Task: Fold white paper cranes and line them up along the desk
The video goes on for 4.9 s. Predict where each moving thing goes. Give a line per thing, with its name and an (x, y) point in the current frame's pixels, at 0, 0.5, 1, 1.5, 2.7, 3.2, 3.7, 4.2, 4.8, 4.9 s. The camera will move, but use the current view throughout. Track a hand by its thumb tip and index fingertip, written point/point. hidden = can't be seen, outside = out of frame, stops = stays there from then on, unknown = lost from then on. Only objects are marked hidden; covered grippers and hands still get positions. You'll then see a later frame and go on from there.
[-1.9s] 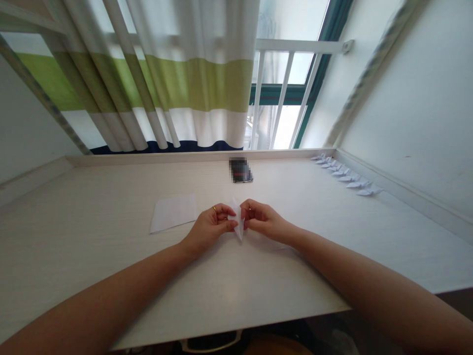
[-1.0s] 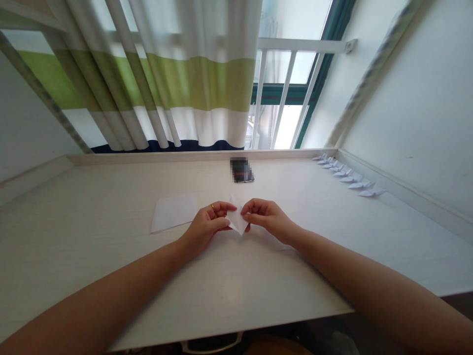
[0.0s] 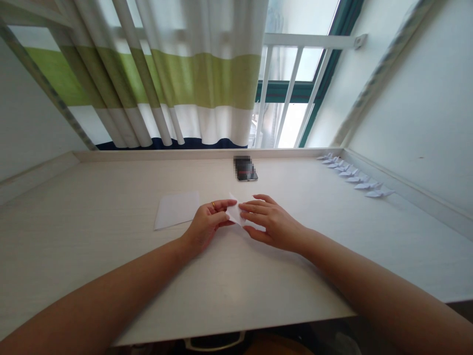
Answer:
partly folded white paper crane: (236, 213) (237, 213) (237, 212) (236, 212) (237, 215) (241, 219) (242, 220) (244, 225) stops
left hand: (233, 216)/(238, 202) (237, 217)/(239, 201) (241, 220)/(238, 201) (240, 221)/(239, 201) (240, 220)/(243, 209) (242, 225)/(248, 214) (237, 209)/(249, 210) (240, 208)/(254, 211) (241, 209)/(251, 209) (241, 209)/(250, 209)
right hand: (246, 227)/(238, 218) (246, 227)/(239, 220) (245, 224)/(238, 218) (245, 224)/(238, 218) (246, 227)/(238, 220) (247, 220)/(240, 220) (246, 219)/(242, 216) (246, 219)/(240, 216) (248, 216)/(247, 212) (249, 216)/(248, 211)

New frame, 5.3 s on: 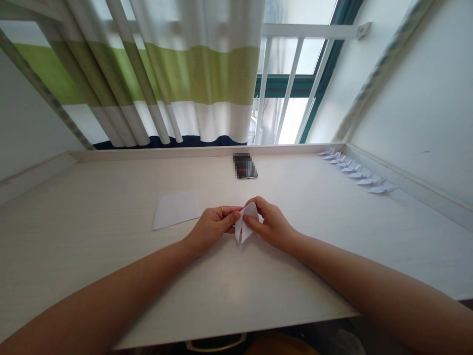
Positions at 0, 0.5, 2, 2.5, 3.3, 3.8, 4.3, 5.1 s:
left hand: (243, 212)/(248, 210) (243, 215)/(245, 218) (248, 221)/(248, 216) (247, 220)/(246, 219) (247, 218)/(245, 217) (246, 221)/(244, 222) (246, 218)/(243, 224) (247, 225)/(247, 227)

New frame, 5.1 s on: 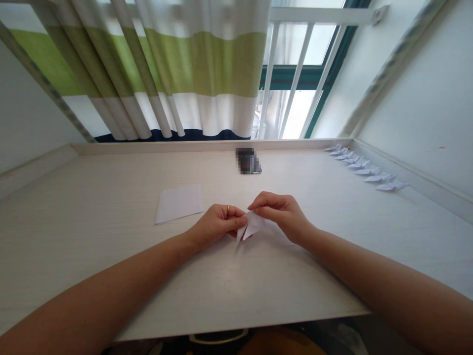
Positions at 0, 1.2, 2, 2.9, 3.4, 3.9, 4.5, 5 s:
right hand: (257, 209)/(251, 211) (257, 215)/(255, 214) (250, 211)/(250, 211) (251, 216)/(248, 216) (250, 217)/(250, 220) (253, 216)/(250, 221) (249, 214)/(248, 218) (255, 216)/(252, 223)

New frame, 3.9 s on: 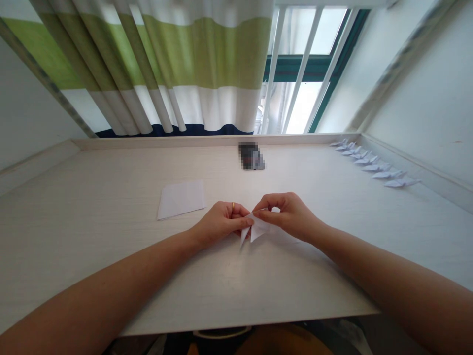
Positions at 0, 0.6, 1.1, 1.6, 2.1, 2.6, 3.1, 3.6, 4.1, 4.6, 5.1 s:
partly folded white paper crane: (256, 225) (256, 225) (256, 228) (256, 226) (255, 228) (258, 227) (258, 224) (257, 221) (261, 216) (262, 215) (257, 223)
left hand: (257, 222)/(254, 222) (256, 220)/(252, 222) (257, 224)/(253, 226) (256, 224)/(253, 225) (257, 224)/(252, 224) (257, 219)/(255, 223) (258, 216)/(258, 220) (256, 222)/(258, 213) (256, 226)/(258, 205) (254, 234)/(259, 202) (259, 225)/(258, 218)
right hand: (257, 212)/(255, 217) (253, 211)/(252, 215) (259, 213)/(256, 219) (262, 211)/(261, 216) (254, 218)/(256, 221) (257, 213)/(257, 220) (258, 210)/(257, 217) (259, 208)/(258, 214) (263, 204)/(263, 211) (263, 202)/(263, 208) (254, 210)/(255, 215)

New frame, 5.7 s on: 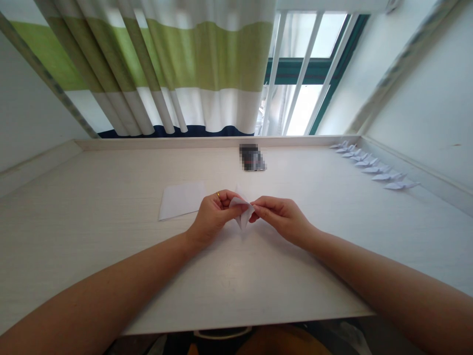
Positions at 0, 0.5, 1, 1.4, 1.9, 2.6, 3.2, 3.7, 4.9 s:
partly folded white paper crane: (242, 210) (243, 215) (242, 214) (243, 211) (244, 213) (247, 225) (248, 228) (245, 214) (241, 203)
left hand: (248, 207)/(243, 203) (252, 213)/(248, 211) (251, 212)/(247, 210) (247, 200)/(250, 211) (254, 211)/(253, 211) (258, 225)/(255, 227) (260, 229)/(256, 231) (254, 212)/(252, 213) (248, 202)/(244, 202)
right hand: (253, 207)/(249, 214) (253, 211)/(253, 214) (249, 211)/(252, 216) (249, 210)/(254, 215) (250, 209)/(256, 213) (253, 209)/(250, 212) (254, 205)/(260, 216) (256, 197)/(255, 205) (243, 216)/(244, 228)

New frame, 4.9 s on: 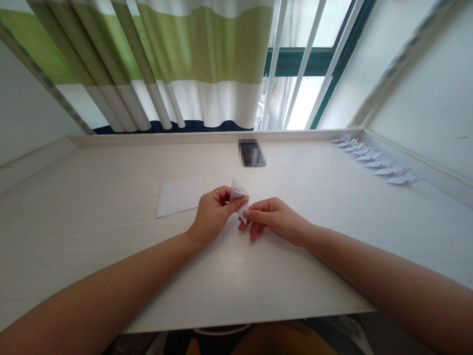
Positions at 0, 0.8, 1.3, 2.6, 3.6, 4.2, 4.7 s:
partly folded white paper crane: (240, 199) (238, 196) (236, 197) (250, 207) (251, 211) (250, 210) (247, 212)
left hand: (248, 198)/(244, 198) (245, 194)/(241, 195) (242, 192)/(235, 189) (251, 204)/(245, 197) (250, 215)/(250, 220) (241, 220)/(243, 222) (241, 214)/(242, 215)
right hand: (242, 213)/(243, 226) (240, 216)/(243, 228) (242, 217)/(246, 227) (253, 203)/(256, 206) (259, 217)/(250, 209) (269, 220)/(262, 208) (258, 223)/(249, 217)

